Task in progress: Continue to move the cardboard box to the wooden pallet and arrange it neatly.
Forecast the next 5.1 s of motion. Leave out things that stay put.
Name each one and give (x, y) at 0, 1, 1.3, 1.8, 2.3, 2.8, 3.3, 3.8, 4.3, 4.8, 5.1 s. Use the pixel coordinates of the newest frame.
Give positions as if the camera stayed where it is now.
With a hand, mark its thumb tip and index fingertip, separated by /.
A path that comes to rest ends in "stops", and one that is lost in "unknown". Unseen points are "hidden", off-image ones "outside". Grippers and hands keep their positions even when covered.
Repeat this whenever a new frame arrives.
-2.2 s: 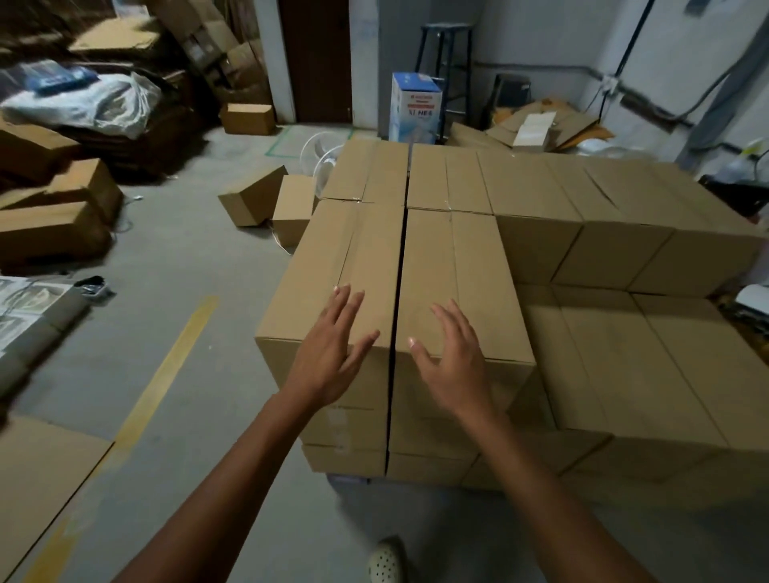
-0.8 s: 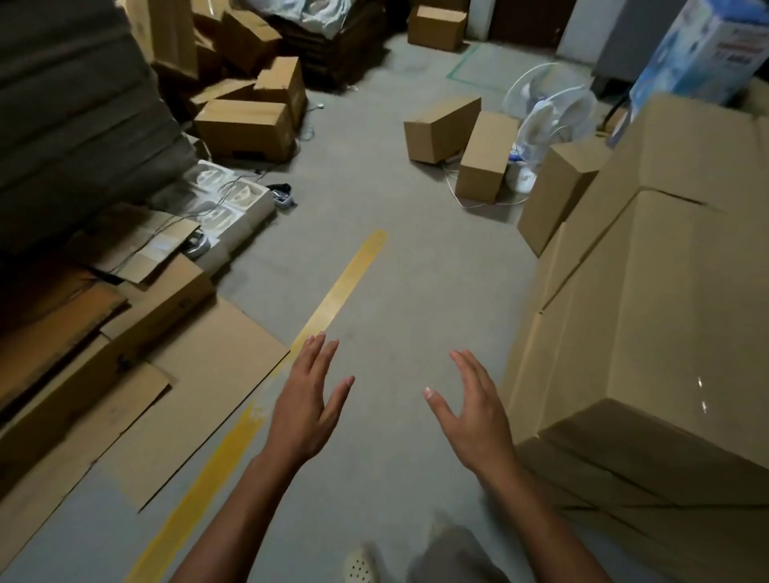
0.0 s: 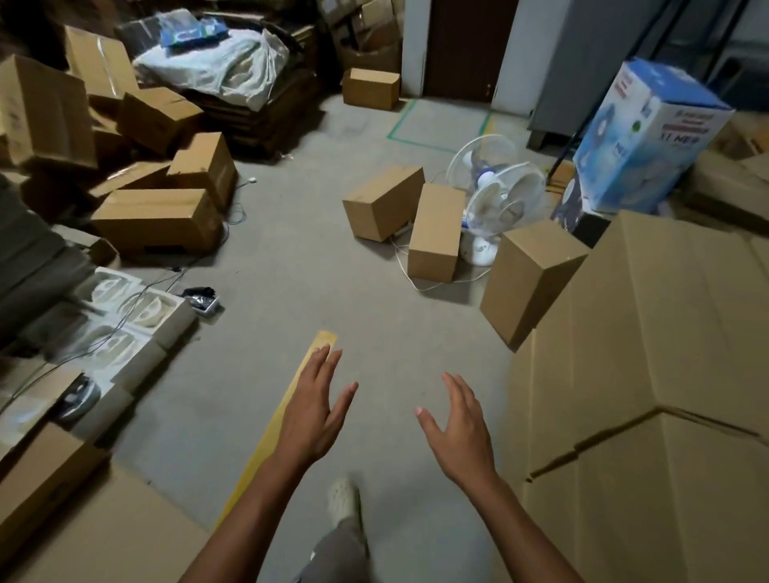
long brown cardboard box: (436, 232) (436, 232) (436, 232) (436, 232) (431, 235) (408, 235) (392, 254) (367, 262) (382, 240) (382, 219) (382, 224)
left hand: (352, 383)/(338, 351) (411, 148)/(405, 147) (413, 153)/(412, 160) (411, 217)/(407, 227) (408, 235)/(409, 237) (388, 228)/(385, 239) (362, 220)/(369, 235) (353, 212)/(351, 220) (367, 185)/(368, 189) (367, 141)/(368, 148) (367, 123)/(372, 136)
right hand: (420, 408)/(445, 373) (449, 173)/(463, 170) (457, 178)/(467, 181) (448, 234)/(457, 239) (441, 252)/(449, 250) (417, 217)/(426, 215) (389, 211)/(386, 203) (391, 219)/(393, 225) (410, 193)/(409, 202) (420, 150)/(421, 174) (420, 159)/(422, 181)

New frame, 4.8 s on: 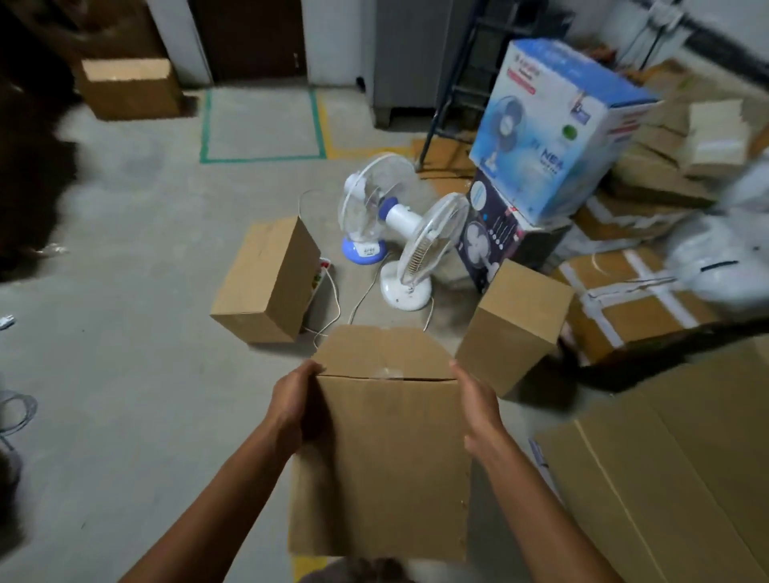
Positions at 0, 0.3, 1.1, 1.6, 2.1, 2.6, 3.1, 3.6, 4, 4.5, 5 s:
long brown cardboard box: (382, 442) (420, 507) outside hidden hidden hidden hidden hidden hidden hidden outside
left hand: (321, 364)/(329, 379) (366, 409)/(377, 414) outside unknown
right hand: (451, 358)/(443, 373) (540, 460)/(517, 453) outside unknown

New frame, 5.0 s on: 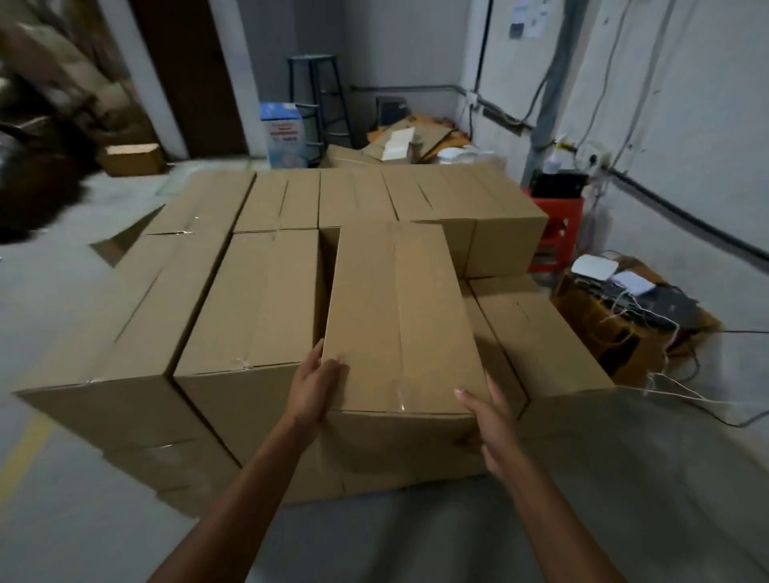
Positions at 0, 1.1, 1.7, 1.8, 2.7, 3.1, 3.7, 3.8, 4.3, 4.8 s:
long brown cardboard box: (401, 343) (371, 324) (372, 314) (372, 307) (372, 307) (372, 307) (372, 307) (372, 307) (372, 307) hidden
left hand: (336, 358)/(336, 338) (322, 398)/(320, 371) (318, 388)/(301, 328) (316, 384)/(300, 330) (322, 367)/(310, 335) (321, 351)/(315, 329) (301, 361)/(280, 332) (292, 384)/(269, 352) outside outside
right hand: (452, 392)/(476, 371) (413, 351)/(437, 337) (351, 383)/(346, 334) (349, 377)/(343, 331) (346, 371)/(344, 326) (351, 352)/(363, 326) (360, 370)/(373, 326) (351, 387)/(363, 337) (224, 569)/(232, 483) outside

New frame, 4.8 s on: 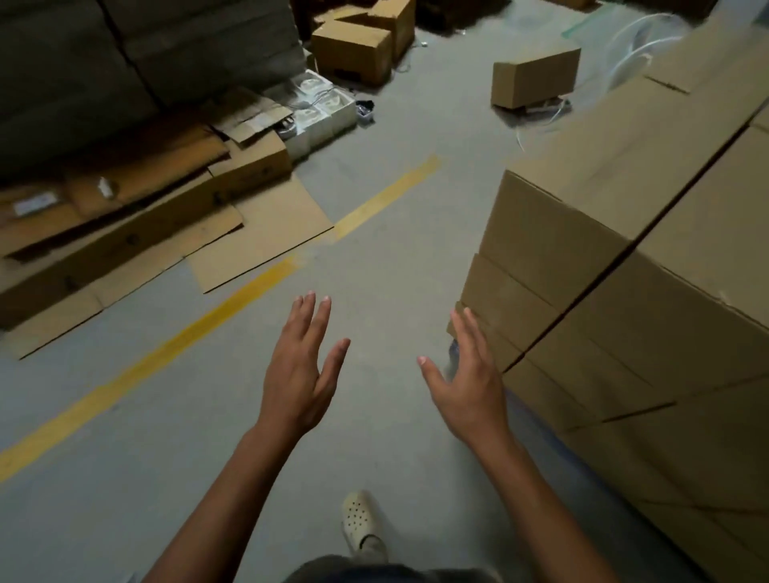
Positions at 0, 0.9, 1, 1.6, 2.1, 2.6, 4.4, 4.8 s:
long brown cardboard box with clear tape: hidden (626, 138) (626, 138) (626, 138) (626, 138) (626, 138) (635, 133) (657, 81)
left hand: (342, 339)/(324, 296) (363, 84)/(351, 76) (372, 67)/(363, 62) outside outside outside unknown
right hand: (422, 357)/(452, 311) (406, 108)/(428, 86) (410, 91)/(432, 69) (432, 6)/outside outside outside (648, 107)/(632, 112) (670, 43)/(668, 52)

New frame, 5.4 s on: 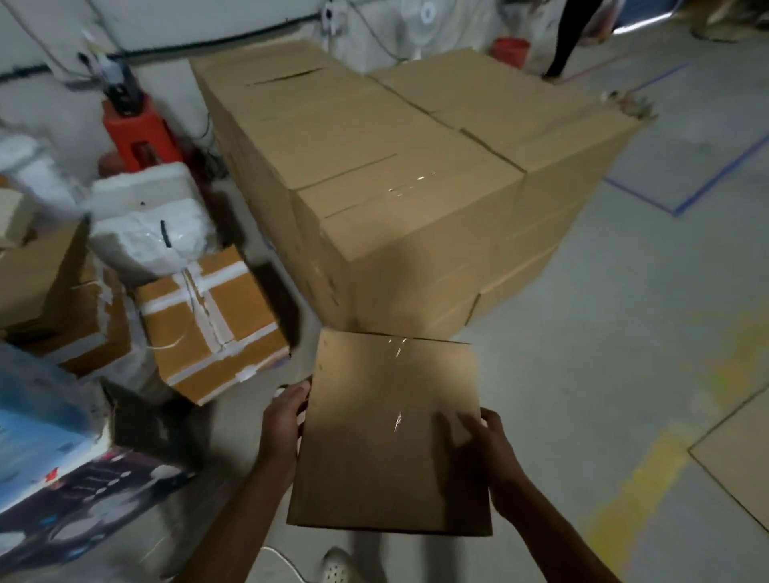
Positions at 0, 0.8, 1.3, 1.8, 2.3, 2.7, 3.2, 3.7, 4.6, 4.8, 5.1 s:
long brown cardboard box with clear tape: (392, 433) outside outside outside outside (726, 88) (657, 53) (602, 14) (485, 6) (480, 11) (470, 21)
left hand: (305, 386)/(323, 385) outside outside outside outside (694, 29)/(703, 40) (634, 21)/(641, 20) outside (501, 1)/(491, 1) (497, 11)/(491, 8) (490, 28)/(484, 36)
right hand: (457, 410)/(466, 410) outside outside outside outside (763, 35)/(758, 52) (681, 1)/(661, 25) outside outside/(472, 5) (474, 5)/(463, 14) (466, 21)/(453, 27)

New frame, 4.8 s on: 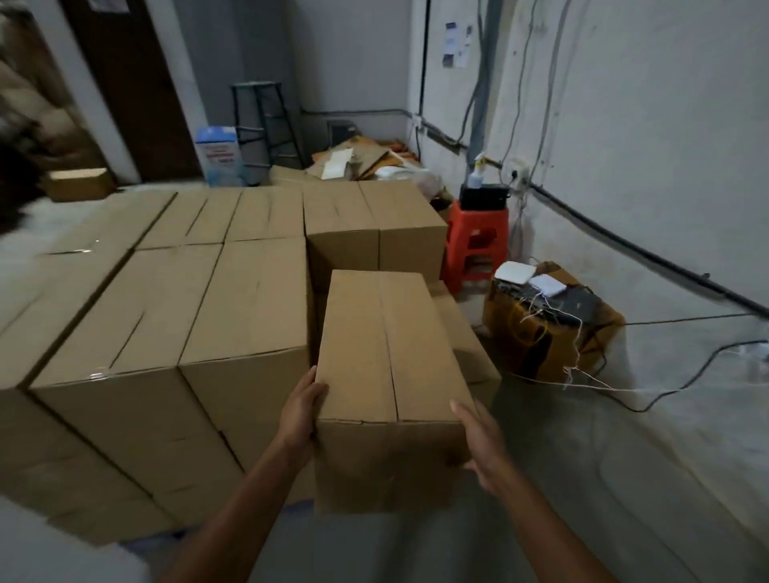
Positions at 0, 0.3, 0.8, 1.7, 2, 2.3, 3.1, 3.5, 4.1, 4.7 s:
long brown cardboard box with clear tape: (389, 385) (380, 371) (366, 330) (360, 307) (356, 300) stops
left hand: (325, 385)/(331, 365) (324, 392)/(321, 385) (342, 371)/(332, 362) (333, 372)/(319, 340) (332, 361)/(319, 333) (330, 354)/(317, 329) (325, 339)/(311, 338) (326, 325)/(314, 308) (321, 316)/(312, 308) (359, 149)/(344, 116)
right hand: (452, 402)/(460, 394) (436, 399)/(449, 386) (417, 357)/(431, 338) (365, 365)/(367, 313) (364, 355)/(364, 306) (364, 350)/(363, 303) (345, 353)/(331, 313) (331, 330)/(337, 305) (369, 320)/(389, 300) (384, 162)/(413, 121)

